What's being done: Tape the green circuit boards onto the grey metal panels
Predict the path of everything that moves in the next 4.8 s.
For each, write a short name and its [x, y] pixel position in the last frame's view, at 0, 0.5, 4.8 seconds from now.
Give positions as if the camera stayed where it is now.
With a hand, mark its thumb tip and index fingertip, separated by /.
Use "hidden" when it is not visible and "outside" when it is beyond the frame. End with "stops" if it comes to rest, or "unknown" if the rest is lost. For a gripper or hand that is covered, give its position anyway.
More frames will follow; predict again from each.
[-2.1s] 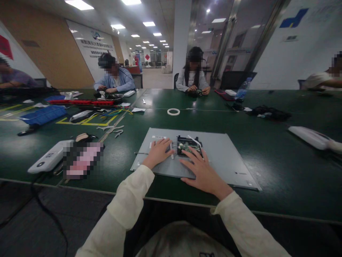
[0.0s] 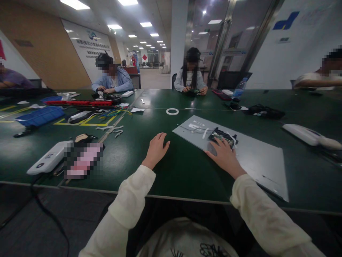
grey metal panel: [231, 152] [255, 149] [264, 140]
green circuit board in black bracket: [223, 139] [252, 140] [231, 127]
left hand: [169, 142]/[168, 134] [169, 143]/[168, 135] [188, 142]/[189, 136]
right hand: [207, 151]/[210, 143] [229, 138]/[236, 138] [237, 130]/[236, 129]

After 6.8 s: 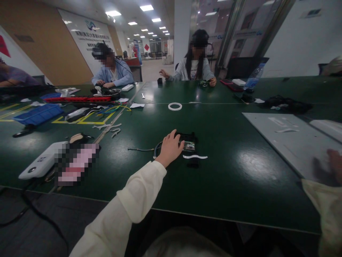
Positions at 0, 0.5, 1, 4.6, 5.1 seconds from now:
white tape strip: [287, 131] [287, 131] hidden [165, 143] [168, 145]
white tape strip: hidden hidden hidden [163, 148] [169, 154]

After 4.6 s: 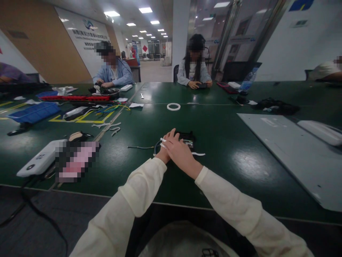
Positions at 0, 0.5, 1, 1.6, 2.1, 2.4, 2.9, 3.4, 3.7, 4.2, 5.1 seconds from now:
grey metal panel: [294, 150] [294, 150] [293, 151] [294, 153] [270, 151] [254, 145] [220, 149] [212, 149] [211, 149] [210, 147] [197, 150]
green circuit board in black bracket: [184, 141] [184, 138] [183, 142] [182, 143] [181, 142] [180, 136] [180, 126] [200, 138] [207, 142] stops
wavy white tape strip: [198, 153] [198, 153] [198, 153] [198, 153] [198, 153] [194, 146] [198, 133] [215, 147] [221, 153] stops
white tape strip: [166, 141] [168, 143] [170, 146] [166, 145] [166, 145] [163, 141] [159, 133] [181, 139] [191, 142] [160, 135] [148, 144]
white tape strip: [163, 146] [170, 150] [166, 150] [162, 148] [161, 147] [157, 144] [154, 137] [176, 141] [186, 143] [154, 135] [143, 147]
left hand: [180, 142]/[180, 135] [182, 141]/[180, 135] [184, 144]/[183, 137] [182, 151]/[180, 140] [181, 149]/[179, 140] [179, 143]/[176, 134] [179, 134]/[176, 124] [199, 145]/[196, 134] [207, 150]/[206, 138] [170, 131]/[169, 126] unknown
right hand: [167, 146]/[163, 142] [178, 144]/[175, 137] [248, 137]/[252, 132] [245, 135]/[247, 132] [226, 136]/[225, 135] [216, 140]/[212, 138] [198, 168]/[189, 155] [253, 164]/[244, 153] [253, 157]/[252, 147] [238, 157]/[242, 142] [230, 154]/[229, 138]

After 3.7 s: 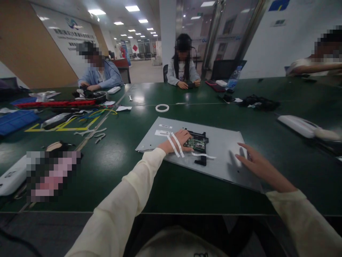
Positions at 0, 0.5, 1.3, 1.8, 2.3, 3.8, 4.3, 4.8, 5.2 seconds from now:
grey metal panel: [198, 150] [197, 148] [185, 151] [182, 151] stops
green circuit board in black bracket: [194, 143] [193, 141] [193, 141] [182, 146] [189, 140] [183, 148] [181, 149] [184, 151] [184, 152]
white tape strip: [178, 144] [147, 139] [134, 150] [125, 158] [132, 158] [173, 157] [165, 154] [167, 157] [167, 157]
white tape strip: [173, 146] [141, 140] [129, 153] [120, 162] [124, 166] [171, 162] [159, 154] [160, 157] [162, 161]
left hand: [193, 151]/[192, 139] [157, 134]/[157, 129] unknown
right hand: [237, 155]/[237, 145] [223, 157]/[227, 140] [216, 154]/[214, 138] [187, 158]/[183, 133] [188, 148]/[193, 129] [198, 138]/[194, 135] [201, 136]/[198, 134] [188, 158]/[183, 141] [188, 162]/[183, 141]

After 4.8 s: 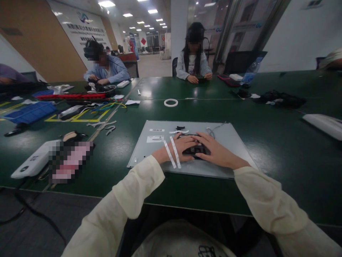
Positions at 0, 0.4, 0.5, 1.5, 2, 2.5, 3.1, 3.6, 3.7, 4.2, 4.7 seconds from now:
wavy white tape strip: [179, 132] [179, 132] [179, 132] [179, 132] [179, 132] [179, 132] [179, 132] [179, 132] [179, 132] [181, 130] [183, 125]
white tape strip: [176, 152] [175, 152] [176, 153] [175, 152] [175, 153] [174, 153] [170, 149] [161, 135] [161, 134] [168, 139] [167, 140]
white tape strip: [169, 151] [170, 155] [170, 155] [170, 155] [169, 155] [168, 155] [164, 151] [156, 140] [157, 139] [161, 141] [161, 142]
left hand: [193, 159]/[199, 145] [194, 159]/[198, 145] [194, 159]/[198, 145] [193, 160]/[200, 145] [193, 160]/[200, 146] [194, 159]/[199, 141] [189, 155]/[191, 138] [171, 130]/[174, 127] [171, 129]/[173, 127] [185, 140]/[183, 128] [184, 141]/[178, 121]
right hand: [197, 154]/[193, 137] [198, 159]/[193, 137] [197, 159]/[193, 137] [214, 139]/[214, 141] [212, 139]/[211, 138] [210, 139]/[207, 135] [209, 140]/[207, 135] [212, 135]/[210, 131] [211, 134]/[208, 130] [184, 131]/[188, 135] [191, 124]/[190, 128]

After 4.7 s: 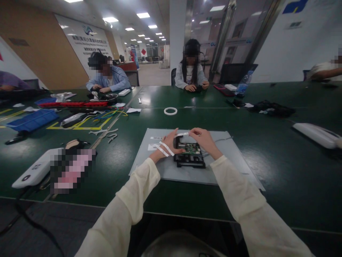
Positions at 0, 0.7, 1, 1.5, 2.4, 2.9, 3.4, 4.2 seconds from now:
wavy white tape strip: [183, 134] [180, 139] stops
white tape strip: [167, 148] [166, 143] [167, 143] [166, 144] [166, 143] [165, 143] [162, 142] [160, 144]
left hand: [184, 149]/[178, 129] [176, 138]/[174, 142] [176, 139]/[174, 141] [175, 140]/[173, 142] [174, 139]/[172, 141] [172, 142]/[169, 140] [168, 141]/[166, 139] [167, 138]/[167, 137]
right hand: [190, 133]/[189, 137] [184, 138]/[186, 142] [184, 139]/[186, 142] [184, 140]/[185, 143] [182, 140]/[185, 142] [185, 141]/[188, 140] [187, 136]/[187, 136] [169, 148]/[172, 153]

